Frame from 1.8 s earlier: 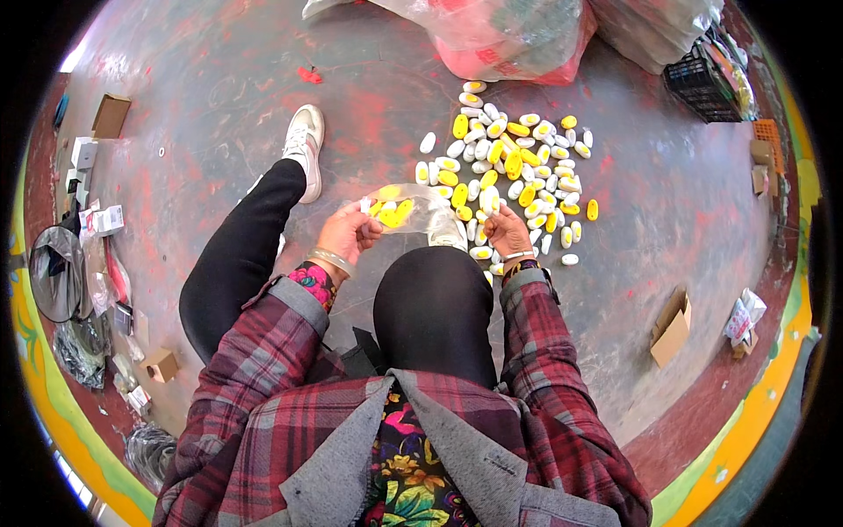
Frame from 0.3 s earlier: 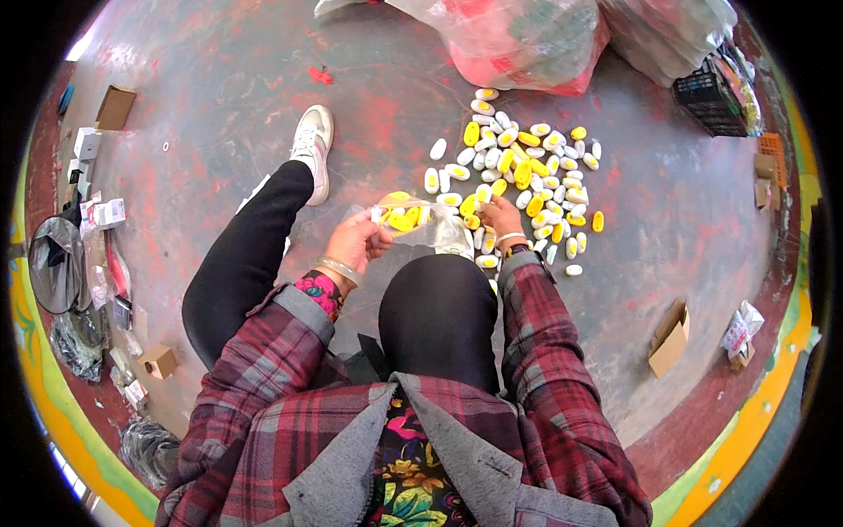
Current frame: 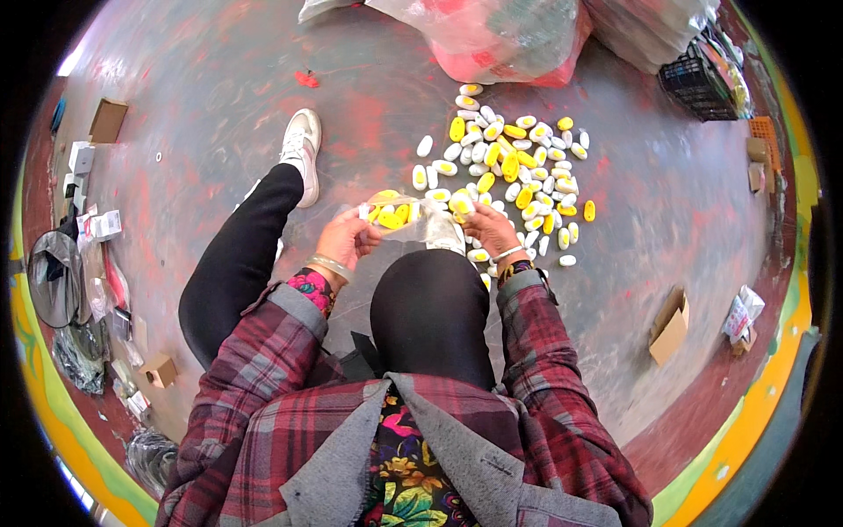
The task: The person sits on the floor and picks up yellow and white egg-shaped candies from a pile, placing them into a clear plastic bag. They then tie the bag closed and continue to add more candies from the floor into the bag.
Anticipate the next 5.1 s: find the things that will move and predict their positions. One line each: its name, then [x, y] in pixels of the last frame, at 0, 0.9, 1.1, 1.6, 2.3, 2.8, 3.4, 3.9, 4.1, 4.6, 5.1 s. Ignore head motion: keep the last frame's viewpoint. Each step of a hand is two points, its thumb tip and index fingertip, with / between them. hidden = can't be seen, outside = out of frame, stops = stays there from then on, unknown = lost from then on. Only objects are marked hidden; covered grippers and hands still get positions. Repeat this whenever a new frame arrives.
yellow and white egg candy: hidden hidden hidden [506, 243] [486, 218] [411, 213] hidden hidden hidden hidden hidden
yellow and white egg candy: hidden hidden hidden hidden hidden hidden [457, 209] [461, 204] [456, 209] [435, 198] hidden
right hand: [470, 214]/[464, 205] [507, 271]/[508, 270] [486, 261]/[494, 261] [503, 244]/[507, 245] [490, 223]/[489, 215] [421, 217]/[416, 208] [464, 218]/[460, 205] [473, 207]/[470, 203] [467, 215]/[464, 199] [445, 195]/[440, 191] [463, 214]/[461, 208]

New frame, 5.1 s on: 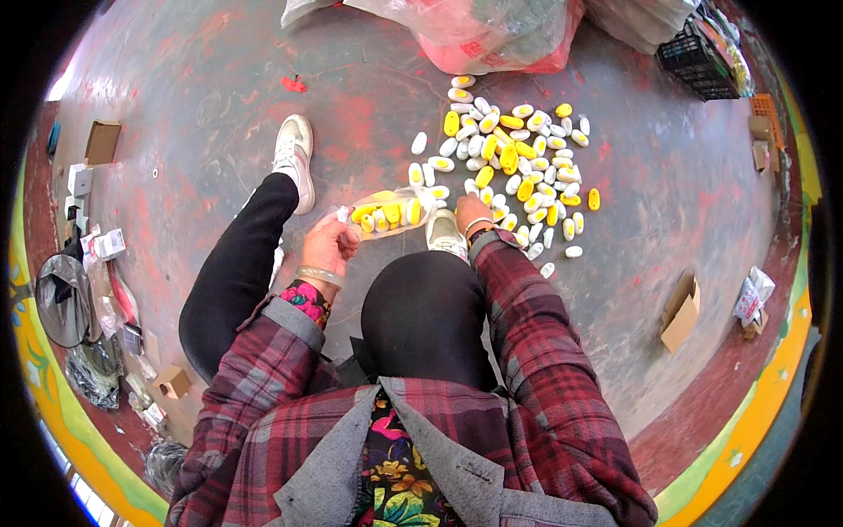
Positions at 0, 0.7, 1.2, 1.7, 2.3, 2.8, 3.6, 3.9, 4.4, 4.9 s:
yellow and white egg candy: hidden hidden [488, 179] [450, 197] hidden hidden hidden hidden hidden hidden
yellow and white egg candy: [489, 281] [489, 281] [489, 281] [489, 281] [489, 281] [485, 277] [510, 267] [506, 262] [487, 239] hidden
left hand: [343, 223]/[351, 211] [358, 224]/[369, 211] stops
right hand: [463, 210]/[461, 204] [436, 193]/[439, 181] [476, 184]/[484, 176] [462, 202]/[457, 192] [499, 267]/[500, 270] [478, 277]/[492, 276] [507, 251]/[504, 258] [515, 244]/[497, 252] [491, 218]/[479, 228] [477, 211]/[471, 214]

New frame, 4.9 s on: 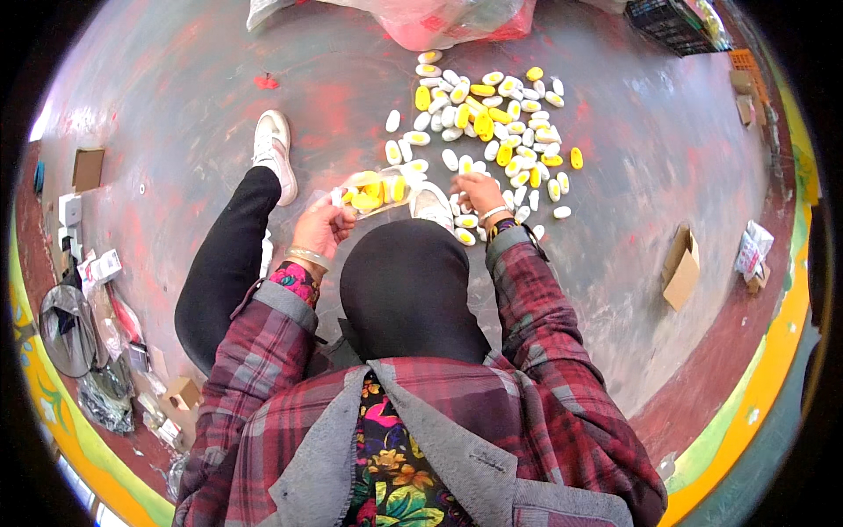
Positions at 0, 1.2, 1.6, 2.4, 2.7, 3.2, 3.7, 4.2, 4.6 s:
yellow and white egg candy: hidden [479, 193] [466, 196] [395, 191] hidden hidden hidden hidden hidden
yellow and white egg candy: [465, 237] [465, 237] [465, 237] [465, 237] [465, 237] [468, 219] [486, 201] [417, 193] hidden
right hand: [457, 179]/[451, 184] [483, 194]/[467, 176] [469, 179]/[459, 181] [403, 202]/[394, 192] [477, 190]/[471, 187] [462, 224]/[464, 221] [487, 203]/[471, 194] [415, 215]/[401, 205] [491, 199]/[489, 192]

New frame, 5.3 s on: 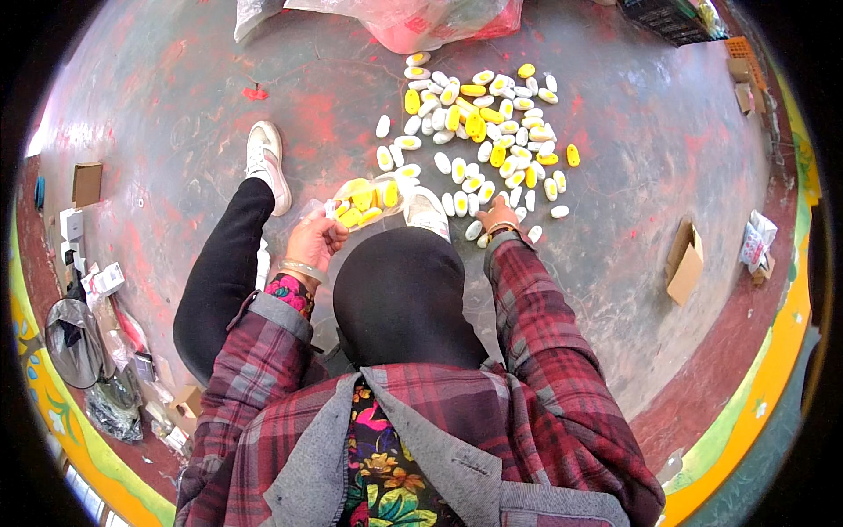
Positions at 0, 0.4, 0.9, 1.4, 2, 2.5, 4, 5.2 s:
yellow and white egg candy: [501, 200] [498, 204] [444, 195] hidden hidden hidden hidden hidden
yellow and white egg candy: hidden hidden hidden hidden hidden hidden [484, 197] [382, 197]
right hand: [483, 213]/[497, 204] [496, 213]/[507, 188] [444, 196]/[443, 185] [468, 194]/[470, 185] [484, 206]/[498, 199] [487, 198]/[484, 187] [482, 206]/[492, 190] [394, 199]/[383, 188]

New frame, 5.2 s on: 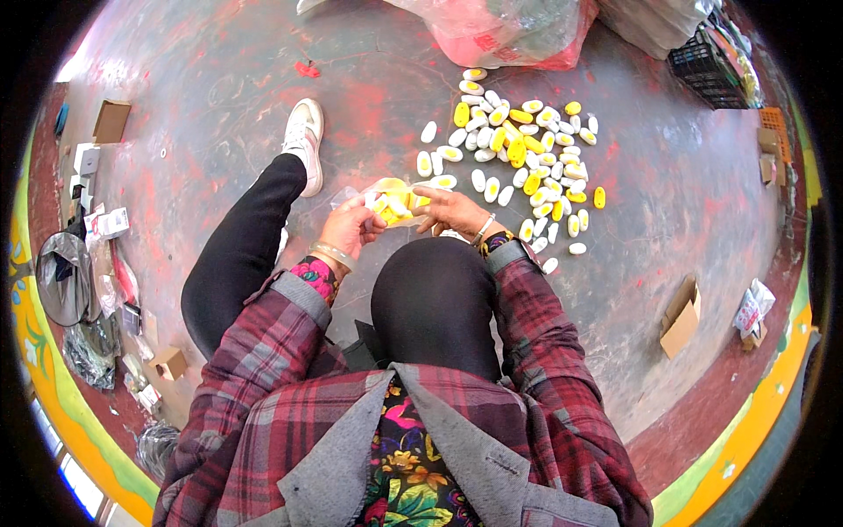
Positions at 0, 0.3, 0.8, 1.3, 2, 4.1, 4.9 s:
clear plastic bag of candies: [393, 202] [400, 200] [401, 199] [400, 200] [407, 194] stops
yellow and white egg candy: hidden hidden [501, 206] [484, 200] hidden hidden hidden
yellow and white egg candy: hidden hidden hidden hidden hidden [508, 266] [504, 249]
right hand: [431, 205]/[421, 192] [483, 200]/[484, 180] [493, 220]/[496, 207] [485, 203]/[479, 196] [470, 194]/[460, 189] [531, 269]/[532, 263] [505, 253]/[504, 238]

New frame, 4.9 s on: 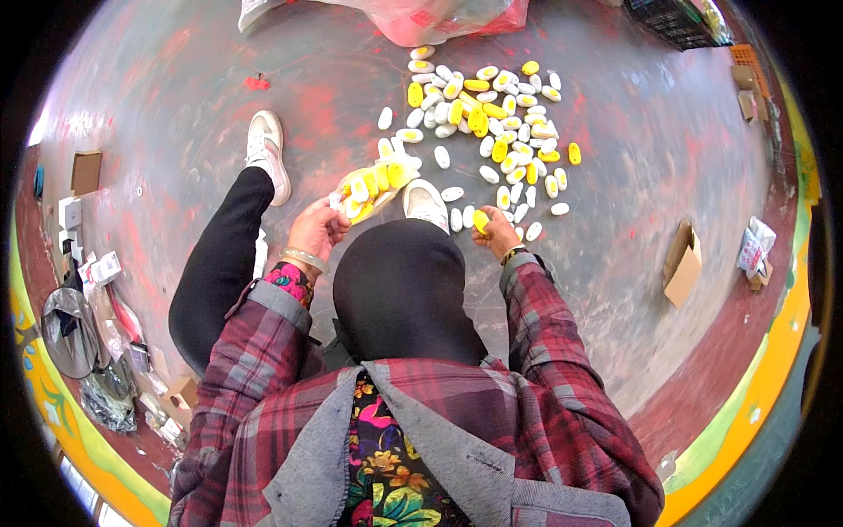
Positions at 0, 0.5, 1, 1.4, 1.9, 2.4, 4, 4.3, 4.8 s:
yellow and white egg candy: [481, 221] [390, 192] hidden hidden hidden hidden hidden hidden hidden
yellow and white egg candy: hidden hidden [504, 231] [504, 231] [490, 231] [440, 163] hidden hidden hidden
yellow and white egg candy: hidden hidden [512, 238] [513, 234] [501, 220] [468, 183] hidden hidden hidden
right hand: [483, 226]/[480, 210] [396, 203]/[387, 187] [508, 196]/[503, 194] [500, 237]/[519, 226] [484, 235]/[498, 232] [481, 180]/[467, 162] [493, 207]/[493, 199] [533, 193]/[539, 183] [515, 182]/[511, 180]

